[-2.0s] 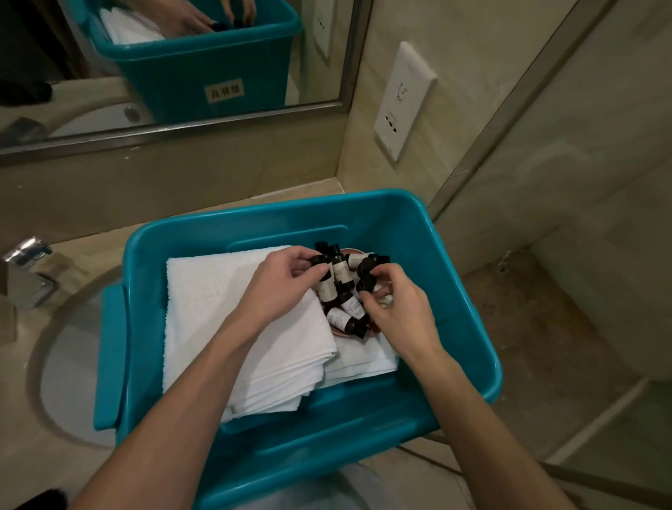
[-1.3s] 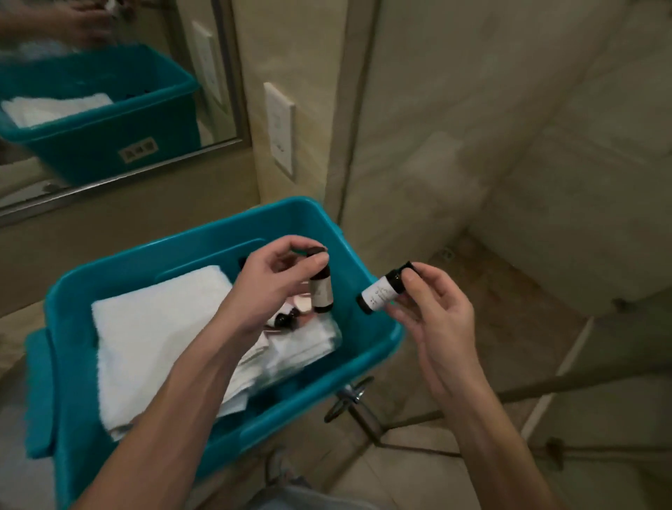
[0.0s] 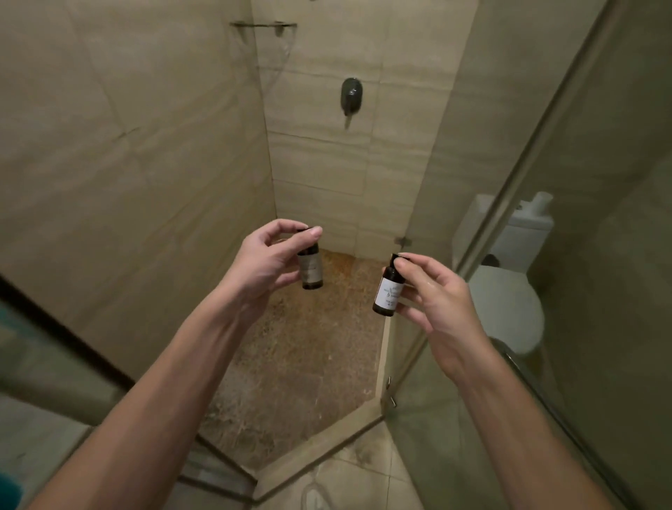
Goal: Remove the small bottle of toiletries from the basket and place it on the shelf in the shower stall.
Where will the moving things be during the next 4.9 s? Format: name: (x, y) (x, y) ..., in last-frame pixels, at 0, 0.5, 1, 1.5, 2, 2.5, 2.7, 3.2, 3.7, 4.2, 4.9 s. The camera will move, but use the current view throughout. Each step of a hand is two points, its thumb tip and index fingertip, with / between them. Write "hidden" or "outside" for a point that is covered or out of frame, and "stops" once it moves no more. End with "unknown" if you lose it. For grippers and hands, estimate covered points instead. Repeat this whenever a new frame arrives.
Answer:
small dark bottle with beige label: (310, 262) (294, 155) (275, 79) (236, 23) (237, 4) (252, 0) (256, 1) (257, 1) (259, 9) stops
small dark bottle with white label: (390, 287) (348, 164) (311, 84) (271, 30) (268, 12) (279, 3) (276, 2) (268, 4) (266, 7) stops
left hand: (322, 230)/(311, 230) (303, 133)/(292, 134) (280, 62)/(272, 62) (240, 5)/(234, 6) outside outside outside outside outside (259, 13)/outside (259, 13)/(253, 0)
right hand: (397, 262)/(393, 257) (351, 145)/(351, 145) (314, 68)/(312, 70) (272, 14)/(273, 15) (269, 0)/(270, 1) outside outside outside outside (263, 10)/(266, 5) (263, 11)/(266, 8)

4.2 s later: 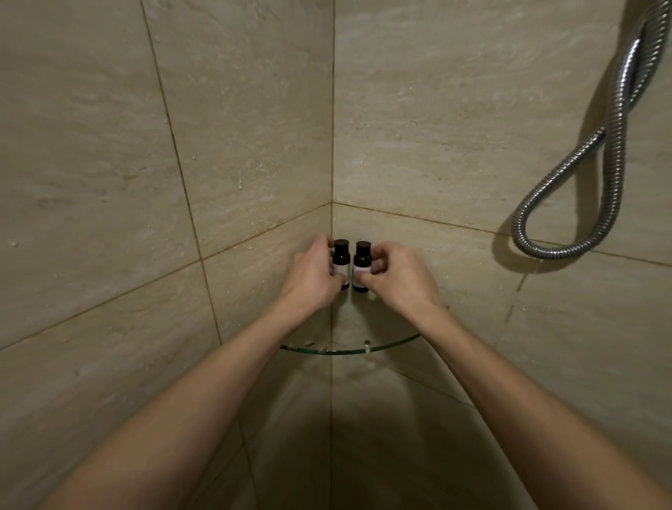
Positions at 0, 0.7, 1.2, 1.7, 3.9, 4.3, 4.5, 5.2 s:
left hand: (341, 274)/(333, 241) (341, 275)/(332, 247) (348, 288)/(322, 253) (390, 345)/(388, 322) unknown
right hand: (354, 270)/(364, 255) (353, 270)/(363, 257) (375, 266)/(383, 257) (449, 342)/(453, 355) unknown

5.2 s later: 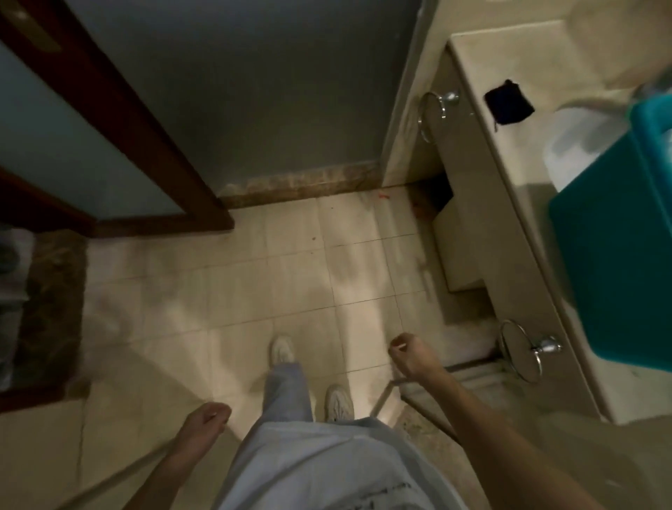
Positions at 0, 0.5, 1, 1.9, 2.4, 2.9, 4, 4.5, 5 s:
left hand: (226, 419)/(229, 421) (299, 245)/(300, 247) (570, 159)/(578, 157) outside outside outside outside unknown
right hand: (389, 348)/(392, 346) (427, 318)/(428, 322) outside outside outside outside outside unknown

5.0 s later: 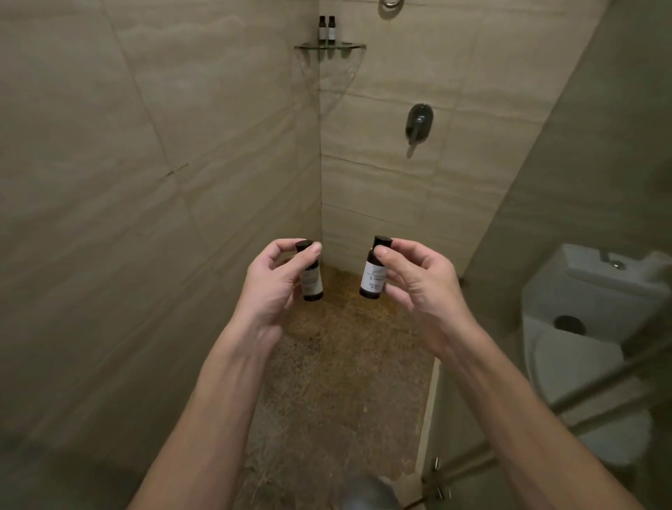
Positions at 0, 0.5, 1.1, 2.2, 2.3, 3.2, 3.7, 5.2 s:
small dark bottle with beige label: (310, 273) (309, 155) (289, 83) (320, 19) (322, 23) (320, 31) (322, 29) hidden
small dark bottle with white label: (374, 270) (350, 144) (327, 80) (337, 27) (336, 28) (332, 32) (332, 31) hidden
left hand: (321, 247)/(310, 242) (317, 139)/(310, 137) (295, 70)/(291, 69) (327, 7)/(324, 8) (329, 11)/(325, 12) (324, 38)/(317, 26) (325, 36)/(319, 29) (316, 183)/(317, 184)
right hand: (378, 251)/(382, 245) (351, 128)/(354, 128) (326, 66)/(329, 64) (335, 16)/(339, 14) (334, 17)/(338, 16) (329, 37)/(334, 27) (330, 34)/(334, 32) (365, 182)/(363, 183)

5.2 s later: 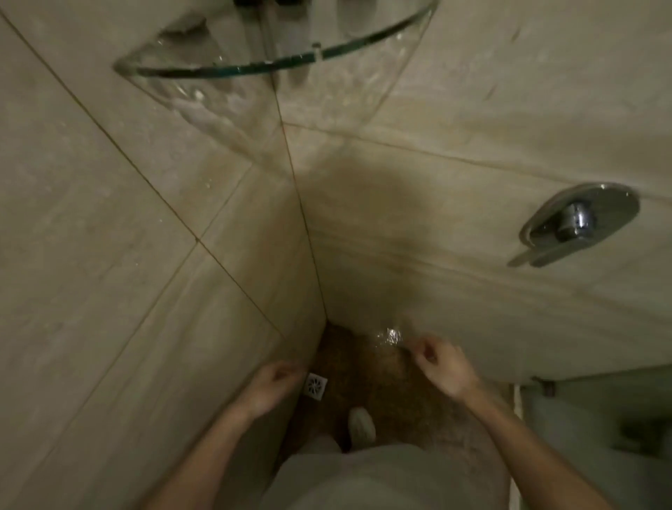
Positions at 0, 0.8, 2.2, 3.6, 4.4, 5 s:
left hand: (300, 377)/(304, 373) (332, 502)/(332, 509) outside unknown
right hand: (416, 356)/(410, 354) outside outside unknown

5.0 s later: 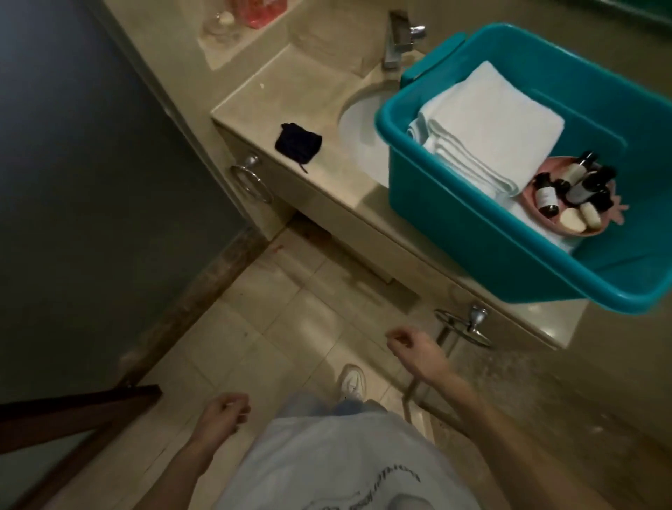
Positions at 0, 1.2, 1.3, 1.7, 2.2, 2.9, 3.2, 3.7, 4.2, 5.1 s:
small dark bottle with beige label: (574, 172) (574, 172) (574, 172) (577, 171) (573, 172) (544, 89) (521, 89) (571, 179) outside hidden
small dark bottle with white label: (546, 197) (546, 197) (552, 197) (534, 204) (531, 204) (551, 165) (539, 160) (584, 276) outside hidden
left hand: (245, 400)/(248, 403) (572, 145)/(580, 140) (592, 143)/(593, 142) (582, 158)/(581, 152) (587, 169)/(584, 148) (561, 63)/(551, 77) (544, 55)/(521, 75) (628, 160)/(626, 165) outside unknown
right hand: (385, 341)/(383, 337) (562, 175)/(568, 180) (562, 183)/(568, 185) (547, 192)/(557, 192) (545, 186)/(558, 189) (554, 143)/(562, 140) (535, 132)/(556, 124) (599, 237)/(610, 240) outside unknown

